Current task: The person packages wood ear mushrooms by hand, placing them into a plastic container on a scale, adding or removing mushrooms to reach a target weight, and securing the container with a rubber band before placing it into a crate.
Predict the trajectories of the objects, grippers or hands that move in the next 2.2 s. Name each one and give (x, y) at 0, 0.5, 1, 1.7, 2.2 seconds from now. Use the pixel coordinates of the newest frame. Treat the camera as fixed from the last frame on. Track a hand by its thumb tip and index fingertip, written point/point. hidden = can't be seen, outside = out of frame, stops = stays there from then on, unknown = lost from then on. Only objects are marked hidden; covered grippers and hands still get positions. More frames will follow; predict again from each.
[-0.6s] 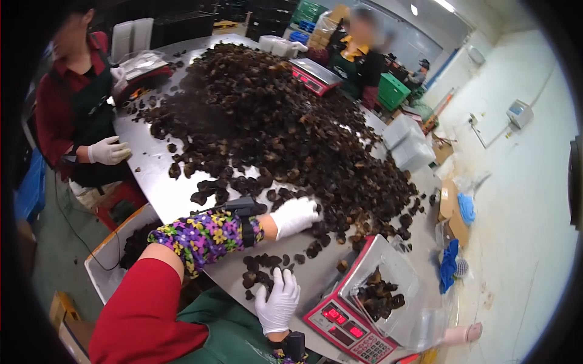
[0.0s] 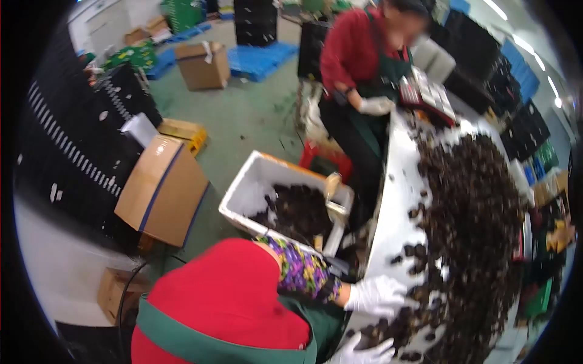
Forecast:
handful of dark wood ear mushrooms: (407, 314) (393, 334) stops
left hand: (390, 314)/(401, 302) (391, 308)/(389, 301) (387, 308)/(386, 303) (389, 306)/(386, 304) (368, 334)/(395, 320)
right hand: (363, 330)/(393, 340) (369, 341)/(391, 341) (370, 342)/(392, 345) (370, 343)/(390, 347) (350, 351)/(377, 357)

